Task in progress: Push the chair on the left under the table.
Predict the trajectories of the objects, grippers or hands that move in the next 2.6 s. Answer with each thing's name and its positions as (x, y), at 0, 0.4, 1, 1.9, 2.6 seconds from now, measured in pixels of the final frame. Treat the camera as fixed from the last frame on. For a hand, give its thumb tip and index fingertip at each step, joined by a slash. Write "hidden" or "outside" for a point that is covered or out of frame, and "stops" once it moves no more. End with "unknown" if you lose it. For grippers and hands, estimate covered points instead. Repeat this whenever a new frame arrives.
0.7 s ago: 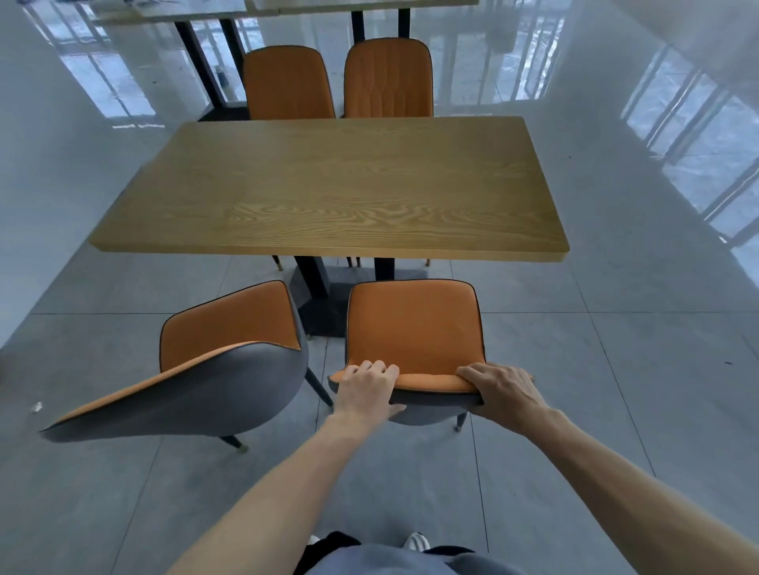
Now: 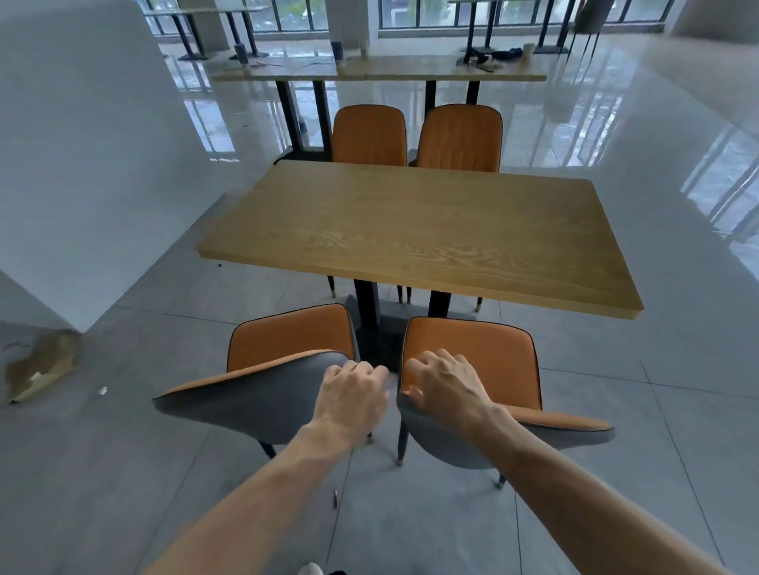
orange chair with grey back: (285, 373) (268, 364) (276, 368) (320, 359) (316, 358)
left hand: (386, 382)/(383, 372) (268, 389)/(262, 344) (223, 403)/(215, 382) (233, 379)/(239, 366) (248, 388)/(254, 365)
right hand: (409, 379)/(411, 369) (283, 395)/(281, 347) (283, 384)/(291, 368) (300, 373)/(307, 371) (306, 389)/(310, 370)

